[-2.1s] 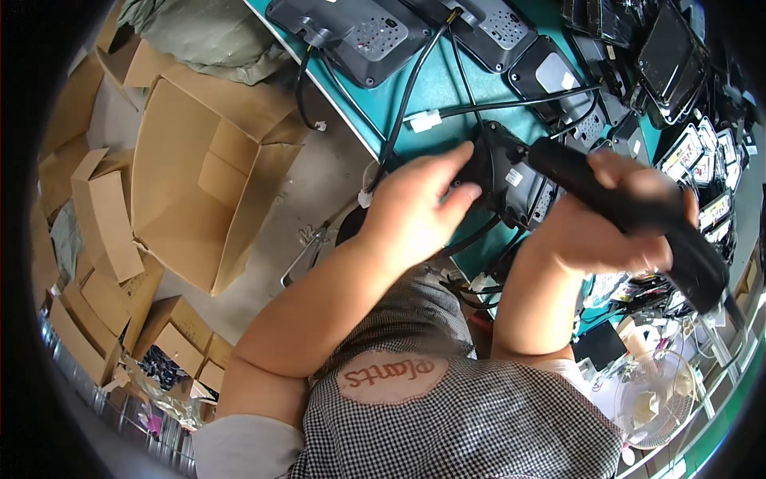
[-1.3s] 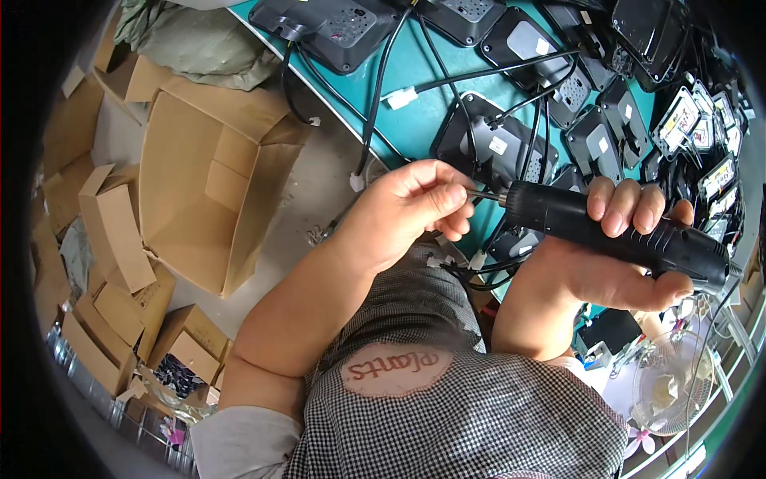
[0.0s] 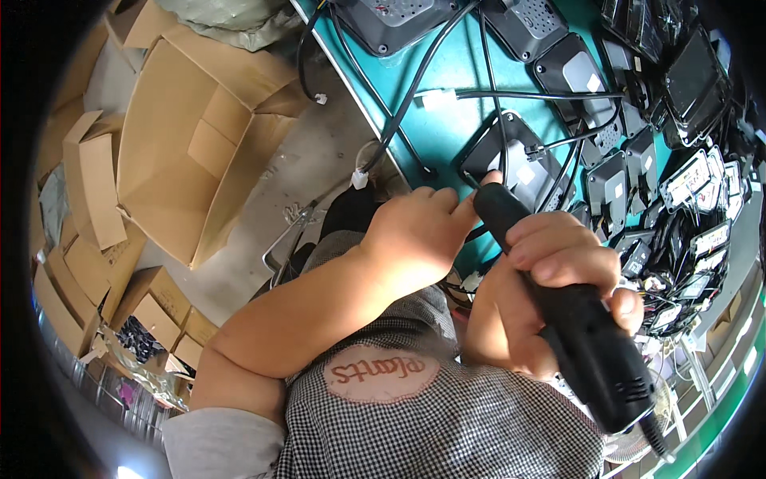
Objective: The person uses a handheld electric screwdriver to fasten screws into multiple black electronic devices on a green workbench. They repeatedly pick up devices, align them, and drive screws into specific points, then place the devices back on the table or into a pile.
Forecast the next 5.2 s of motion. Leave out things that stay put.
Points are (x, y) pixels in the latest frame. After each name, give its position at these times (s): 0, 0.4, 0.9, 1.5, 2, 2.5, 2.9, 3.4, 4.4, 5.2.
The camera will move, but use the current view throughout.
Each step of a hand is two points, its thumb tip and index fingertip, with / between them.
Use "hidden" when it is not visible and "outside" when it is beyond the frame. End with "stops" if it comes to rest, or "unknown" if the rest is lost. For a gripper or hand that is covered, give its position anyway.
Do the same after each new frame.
black electric screwdriver: (569, 311) (568, 313) (653, 318) (677, 361) (686, 325) (693, 282) (698, 263) (703, 230) (708, 223) (702, 273)
left hand: (457, 228)/(482, 189) (448, 237)/(463, 216) (463, 148)/(522, 163) (558, 251)/(550, 255) (609, 250)/(594, 254) (633, 246)/(628, 229) (530, 105)/(582, 51) (514, 108)/(574, 68) (518, 109)/(579, 69) (622, 84)/(616, 137)
right hand: (530, 401)/(645, 302) (515, 372)/(617, 285) (681, 410)/(725, 315) (682, 424)/(720, 348) (699, 377)/(721, 319) (714, 323)/(732, 271) (716, 309)/(727, 260) (720, 256)/(719, 217) (681, 211)/(719, 193) (722, 340)/(744, 271)

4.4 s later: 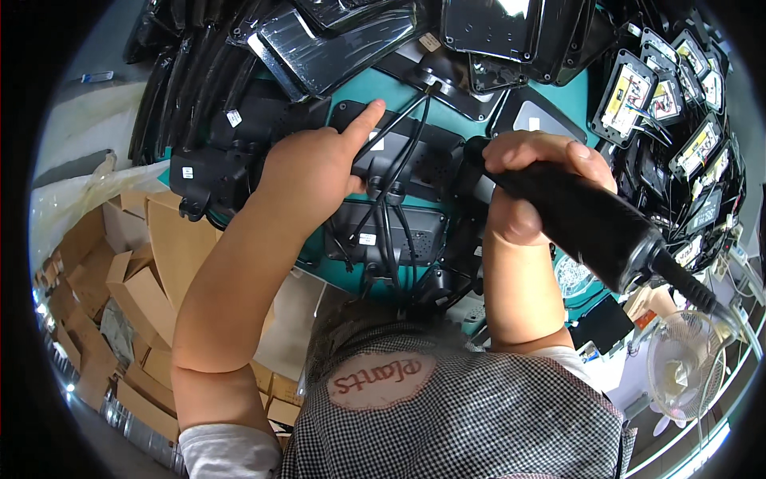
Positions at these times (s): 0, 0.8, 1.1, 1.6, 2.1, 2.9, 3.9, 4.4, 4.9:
black electric screwdriver: (569, 213) (597, 277) (567, 281) (584, 285) (576, 290) (552, 273) (580, 293) (583, 284) (574, 283)
left hand: (348, 184)/(379, 105) (315, 175)/(409, 171) (356, 217)/(437, 196) (406, 239)/(416, 247) (400, 214)/(396, 175) (394, 198)/(385, 162) (437, 243)/(446, 219) (430, 243)/(440, 237) (437, 246)/(444, 220)
right hand: (494, 225)/(591, 146) (672, 361)/(700, 250) (643, 366)/(666, 238) (659, 352)/(669, 251) (625, 366)/(660, 270) (594, 351)/(627, 259) (633, 377)/(667, 285) (641, 357)/(660, 271) (633, 362)/(648, 273)

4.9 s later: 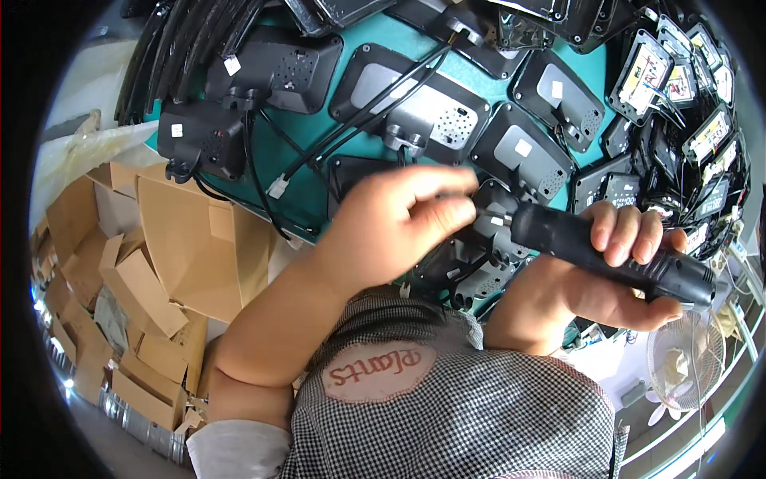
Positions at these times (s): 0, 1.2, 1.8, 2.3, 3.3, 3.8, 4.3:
black electric screwdriver: (612, 249) (580, 204) (583, 246) (575, 243) (593, 132) (504, 23) (491, 21)
left hand: (461, 205)/(468, 177) (415, 141)/(398, 97) (326, 139)/(425, 121) (371, 176)/(425, 168) (363, 118)/(348, 90) (377, 121)/(350, 85) (379, 125)/(353, 86)
right hand: (670, 335)/(687, 239) (623, 251)/(631, 177) (666, 362)/(684, 207) (659, 345)/(673, 190) (715, 301)/(723, 108) (533, 30)/outside (512, 35)/outside

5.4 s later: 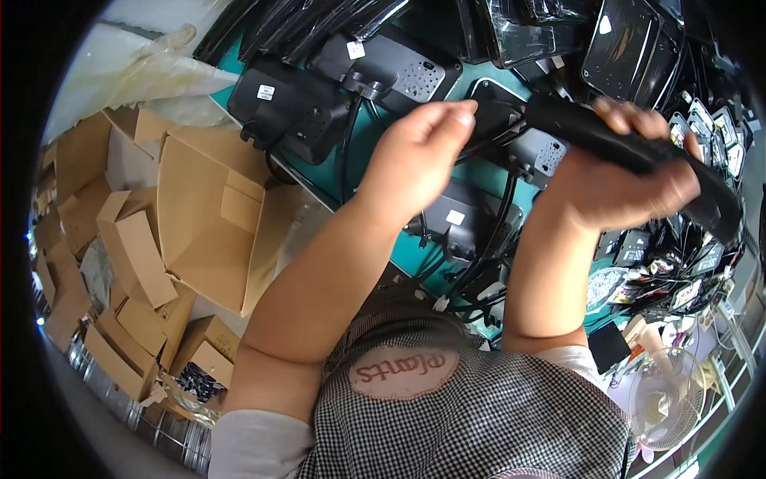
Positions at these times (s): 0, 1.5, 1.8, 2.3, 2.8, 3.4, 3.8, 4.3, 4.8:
black electric screwdriver: (639, 152) (619, 222) (621, 227) (626, 226) (635, 224) (646, 237) (616, 220) (589, 211) (546, 250)
left hand: (462, 115)/(464, 113) (449, 151)/(486, 150) (463, 183)/(469, 187) (476, 201)/(477, 212) (496, 203)/(498, 215) (463, 147)/(497, 112) (447, 122)/(501, 102) (447, 124)/(503, 102) (458, 124)/(499, 104)
right hand: (691, 187)/(688, 133) (684, 275)/(679, 195) (683, 279)/(681, 201) (690, 270)/(687, 204) (699, 262)/(691, 203) (702, 298)/(701, 224) (669, 284)/(678, 199) (591, 254)/(633, 172) (466, 237)/(561, 173)

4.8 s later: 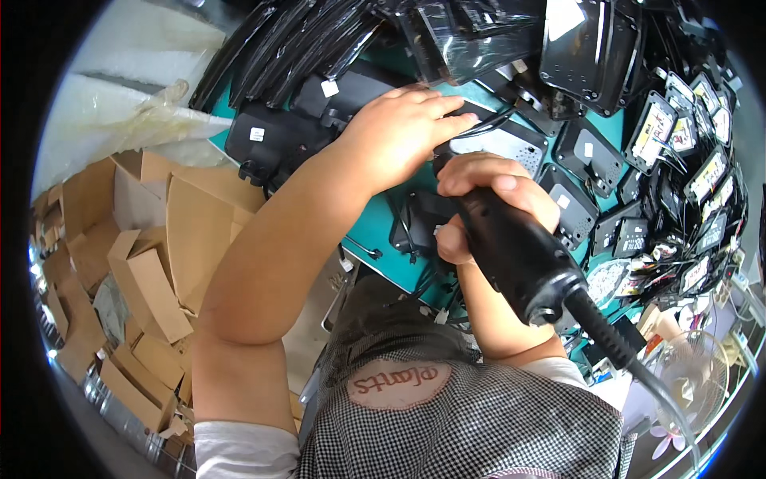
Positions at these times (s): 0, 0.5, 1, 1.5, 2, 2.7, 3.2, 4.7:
black electric screwdriver: (509, 245) (640, 260) (637, 384) (612, 402) (620, 394) (636, 387) (632, 385) (631, 369)
black device with cables: (425, 224) (425, 224) (425, 224) (425, 224) (425, 224) (498, 272) (533, 322) (433, 233)
black device with cables: (493, 141) (493, 141) (493, 141) (493, 141) (493, 141) (493, 214) (534, 226) (520, 247)
open black device with yellow label: (521, 98) (521, 98) (517, 137) (473, 153) (476, 132) (489, 189) (558, 200) (479, 148)
left hand: (433, 142)/(469, 117) (423, 132)/(469, 112) (492, 160)/(486, 140) (410, 289)/(388, 253) (440, 279)/(394, 245) (448, 284)/(442, 284) (465, 333)/(463, 323) (415, 261)/(394, 244)
right hand: (434, 244)/(509, 170) (658, 266)/(668, 219) (658, 403)/(668, 368) (630, 417)/(641, 388) (636, 406)/(645, 373) (647, 397)/(654, 368) (644, 393)/(649, 366) (646, 374)/(652, 347)

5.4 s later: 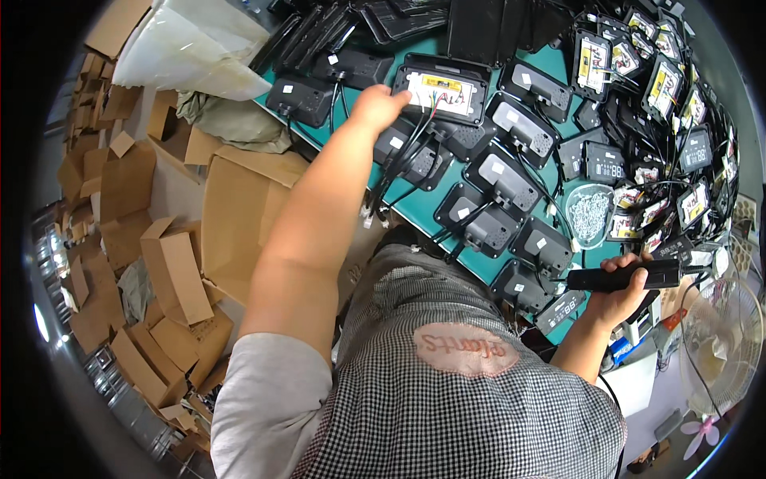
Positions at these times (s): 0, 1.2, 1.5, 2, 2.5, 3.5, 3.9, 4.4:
black electric screwdriver: (624, 277) (622, 278) (622, 283) (621, 284) (618, 288) (626, 300) (627, 310) (628, 306)
black device with cables: (413, 153) (413, 153) (413, 153) (413, 153) (413, 153) (450, 178) (433, 174) (435, 187)
black device with cables: (458, 135) (458, 135) (458, 135) (458, 135) (412, 131) (402, 186) (396, 203) (413, 214)
open black device with yellow label: (439, 92) (466, 70) (462, 71) (452, 75) stops
black device with cables: (476, 219) (476, 219) (476, 219) (476, 219) (476, 219) (476, 219) (476, 219) (451, 231)
black device with cables: (503, 180) (503, 180) (503, 180) (503, 180) (503, 180) (503, 180) (503, 180) (489, 196)
left hand: (407, 94)/(396, 103) (432, 149)/(415, 135) (417, 129)/(404, 126) (445, 159)/(425, 142) (380, 141)/(383, 144) (459, 256)/(424, 223) (454, 236)/(442, 228) (433, 238)/(431, 238)
right hand: (643, 272)/(644, 252) (639, 275)/(640, 256) (638, 279)/(641, 261) (636, 281)/(639, 262) (634, 285)/(636, 266) (642, 300)/(646, 277) (641, 310)/(644, 288) (644, 306)/(647, 284)

